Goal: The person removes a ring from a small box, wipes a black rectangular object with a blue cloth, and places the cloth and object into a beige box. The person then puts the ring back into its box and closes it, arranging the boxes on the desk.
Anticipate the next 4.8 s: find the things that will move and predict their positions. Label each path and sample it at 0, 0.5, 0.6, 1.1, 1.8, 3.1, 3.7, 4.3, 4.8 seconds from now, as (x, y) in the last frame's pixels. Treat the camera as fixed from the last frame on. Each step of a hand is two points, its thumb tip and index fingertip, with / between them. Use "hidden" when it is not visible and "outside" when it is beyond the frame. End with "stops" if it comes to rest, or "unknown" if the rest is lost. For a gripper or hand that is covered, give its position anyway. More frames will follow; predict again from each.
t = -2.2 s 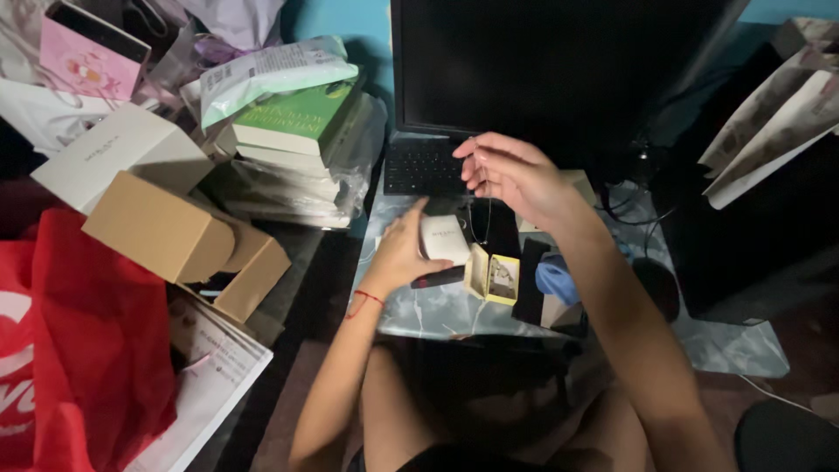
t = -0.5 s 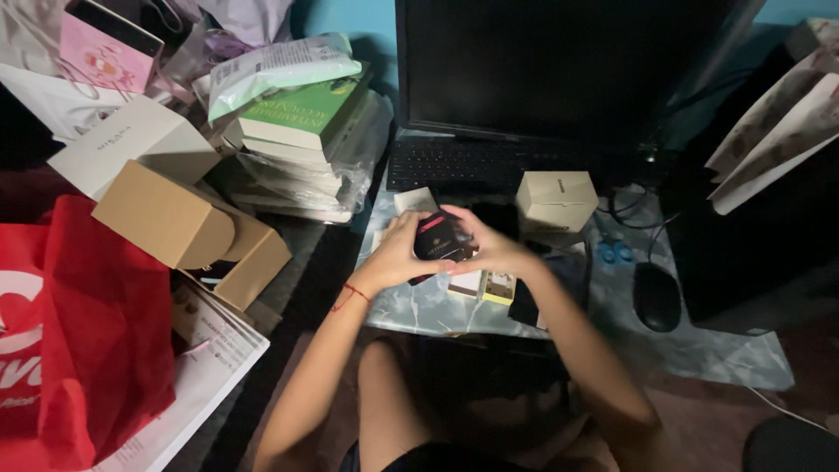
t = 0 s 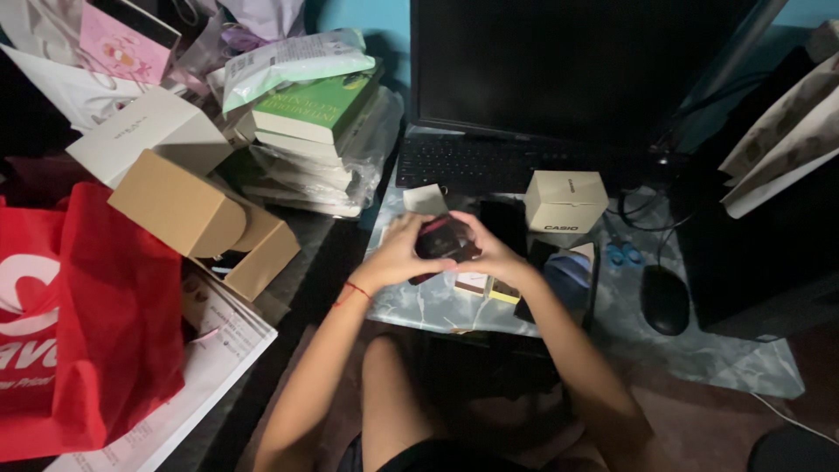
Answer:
black gift box lid with red ribbon: (443, 241) (437, 247) (435, 255) (418, 269) (411, 262) (366, 258) (397, 253) (435, 266) (435, 266)
black gift box base: (435, 269) (431, 277) (428, 287) (416, 301) (423, 293) (435, 281) stops
left hand: (450, 270)/(433, 220) (447, 278)/(429, 227) (447, 284)/(425, 231) (433, 295)/(405, 250) (422, 282)/(399, 237) (368, 245)/(377, 225) (420, 268)/(383, 231) (447, 299)/(419, 237) (445, 304)/(423, 234)
right hand: (452, 274)/(450, 213) (451, 285)/(439, 231) (450, 294)/(432, 236) (441, 302)/(421, 261) (441, 301)/(436, 240) (425, 217)/(416, 203) (432, 226)/(423, 219) (441, 255)/(436, 236) (442, 257)/(433, 234)

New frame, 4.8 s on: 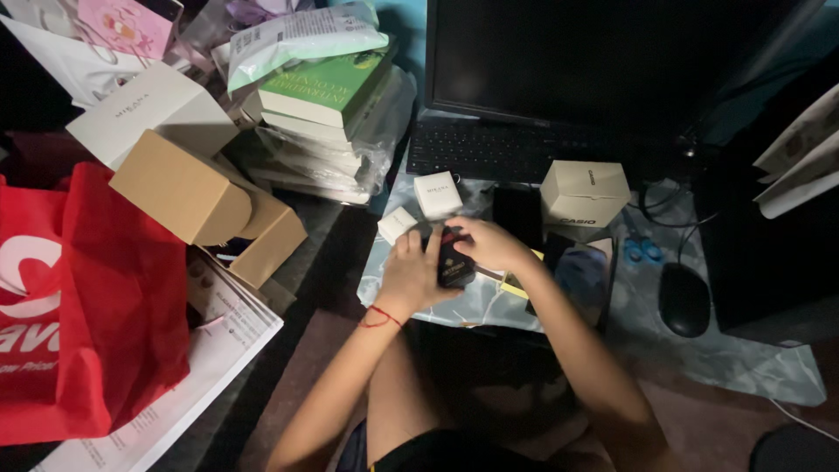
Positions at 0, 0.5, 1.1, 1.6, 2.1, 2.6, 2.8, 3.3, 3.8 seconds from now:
small gold gift box: (507, 283) (507, 283) (507, 283) (507, 283) (517, 272) (534, 263) (533, 264) (529, 266) (523, 268)
left hand: (458, 296)/(438, 224) (455, 295)/(447, 223) (477, 284)/(451, 229) (469, 291)/(447, 242) (472, 246)/(465, 226) (504, 247)/(508, 237) (510, 250)/(514, 241) (510, 283)/(509, 254) (508, 288)/(509, 248)
right hand: (455, 247)/(447, 223) (458, 245)/(453, 220) (455, 252)/(459, 219) (462, 260)/(458, 224) (490, 279)/(485, 227) (519, 296)/(522, 230) (520, 299)/(532, 237) (519, 296)/(535, 243) (524, 303)/(523, 249)

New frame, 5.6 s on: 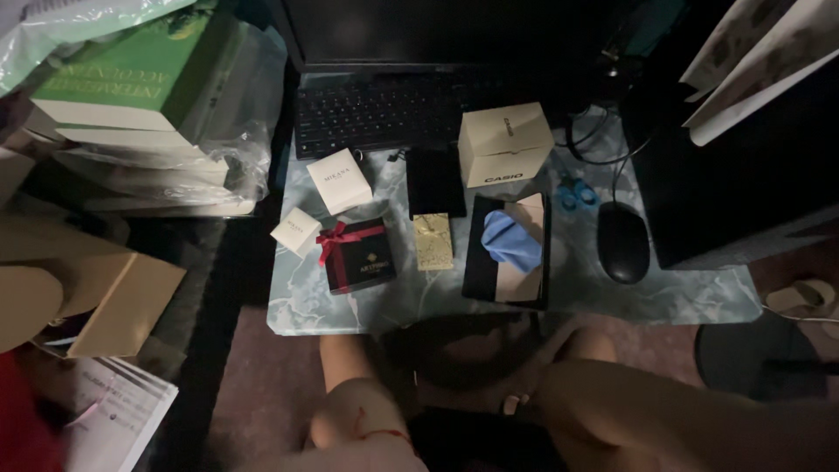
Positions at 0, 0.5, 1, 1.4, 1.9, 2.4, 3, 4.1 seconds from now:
thin-framed eyeglasses: hidden (453, 422) (495, 163) (485, 197) (481, 209) (481, 219) (451, 239) (476, 223)
blue cleaning cloth: (511, 241) (511, 241) (511, 241) (511, 241) (511, 241) (511, 241) (511, 241) (490, 210)
right hand: (833, 234)/(820, 231) (781, 220)/(758, 219) (584, 148)/(586, 145) (566, 186)/(573, 169) (555, 207)/(552, 192) (538, 225)/(539, 204) (511, 187)/(515, 188) (507, 233)/(505, 220)

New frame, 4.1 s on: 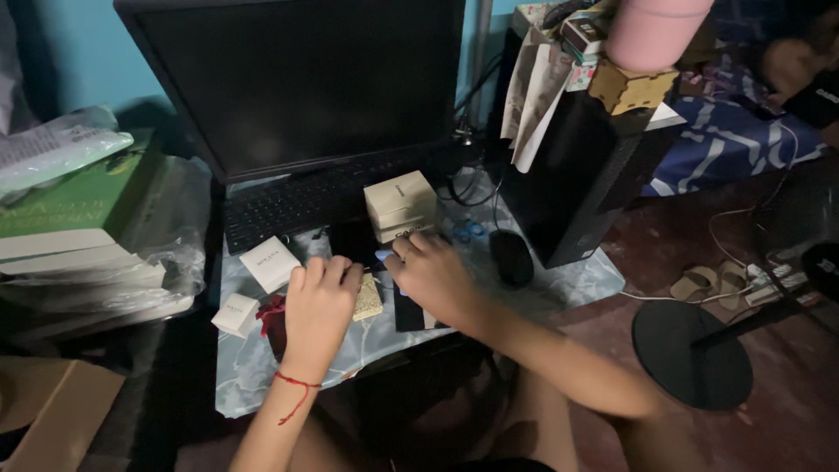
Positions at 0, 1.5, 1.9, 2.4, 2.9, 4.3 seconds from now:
thin-framed eyeglasses: (372, 267) (298, 306) (329, 298) (342, 295) (337, 294) (352, 277)
blue cleaning cloth: (387, 258) (401, 272) (406, 267) (402, 259) (399, 238) (377, 289)
left hand: (350, 285)/(356, 264) (282, 270)/(276, 263) (298, 270)/(292, 267) (320, 266)/(311, 262) (322, 257)/(312, 260) (327, 240)/(321, 233)
right hand: (400, 269)/(395, 260) (419, 291)/(409, 273) (420, 256)/(419, 253) (417, 250)/(419, 251) (392, 193)/(398, 203) (352, 242)/(348, 232)

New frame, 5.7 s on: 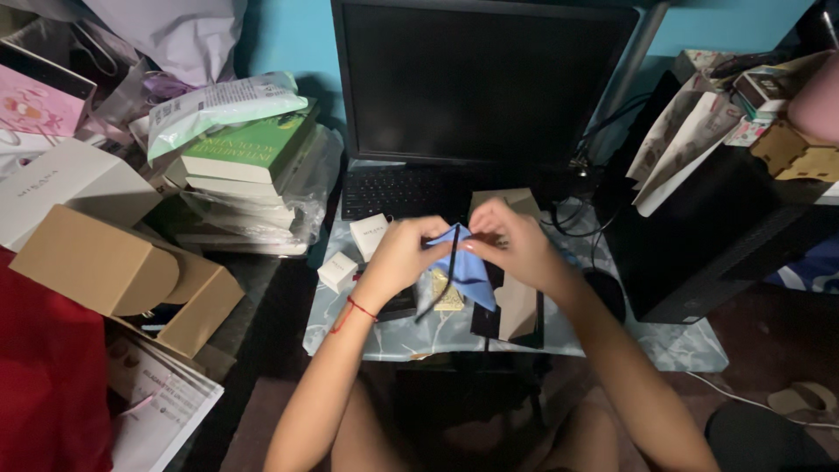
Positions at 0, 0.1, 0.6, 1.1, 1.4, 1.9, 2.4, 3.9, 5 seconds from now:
thin-framed eyeglasses: (459, 266) (455, 263) (454, 257) (450, 251) (455, 259) (448, 258) (445, 255) (449, 277) (449, 286)
blue cleaning cloth: (463, 265) (457, 255) (452, 247) (448, 239) (455, 250) (446, 252) (442, 247) (446, 276) (446, 287)
left hand: (456, 245)/(451, 238) (448, 238)/(443, 232) (436, 230)/(430, 227) (429, 224)/(423, 225) (438, 236)/(433, 234) (426, 238)/(420, 238) (424, 234)/(419, 232) (435, 274)/(434, 261) (412, 277)/(432, 254)
right hand: (467, 248)/(475, 230) (473, 257)/(477, 241) (484, 275)/(490, 269) (493, 273)/(501, 270) (515, 244)/(519, 240) (528, 233)/(530, 238) (460, 272)/(454, 257) (470, 293)/(461, 274) (487, 287)/(464, 280)

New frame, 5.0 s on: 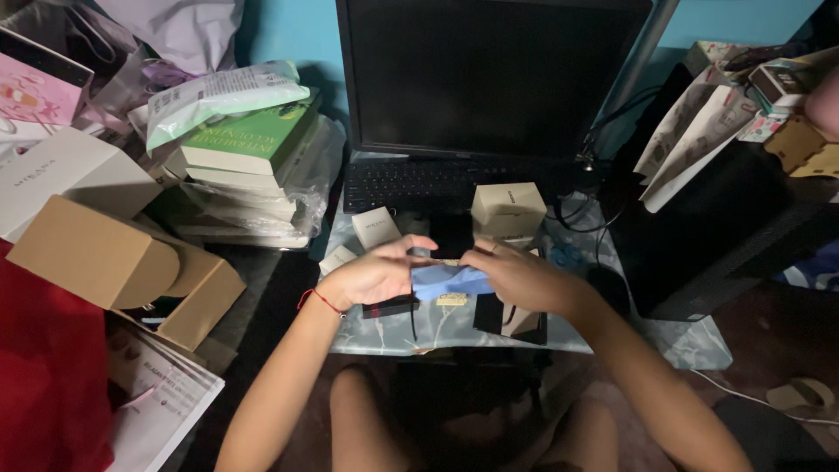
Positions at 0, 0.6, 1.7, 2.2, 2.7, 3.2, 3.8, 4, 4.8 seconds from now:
thin-framed eyeglasses: (452, 279) (488, 271) (543, 256) (542, 261) (527, 265) (516, 237) (508, 235) (507, 236) (565, 252)
blue cleaning cloth: (450, 281) (488, 271) (541, 261) (540, 265) (526, 270) (517, 237) (509, 236) (507, 237) (565, 252)
left hand: (415, 270)/(436, 247) (474, 287)/(475, 251) (520, 264)/(512, 254) (508, 268)/(503, 258) (495, 278)/(489, 268) (494, 260)/(494, 260) (490, 258)/(488, 261) (489, 260)/(487, 263) (511, 308)/(484, 281)
right hand: (491, 281)/(467, 273) (509, 293)/(497, 259) (573, 272)/(580, 262) (562, 275)/(565, 268) (549, 276)/(557, 265) (544, 229)/(548, 221) (524, 245)/(523, 235) (522, 247)/(523, 239) (578, 252)/(577, 249)

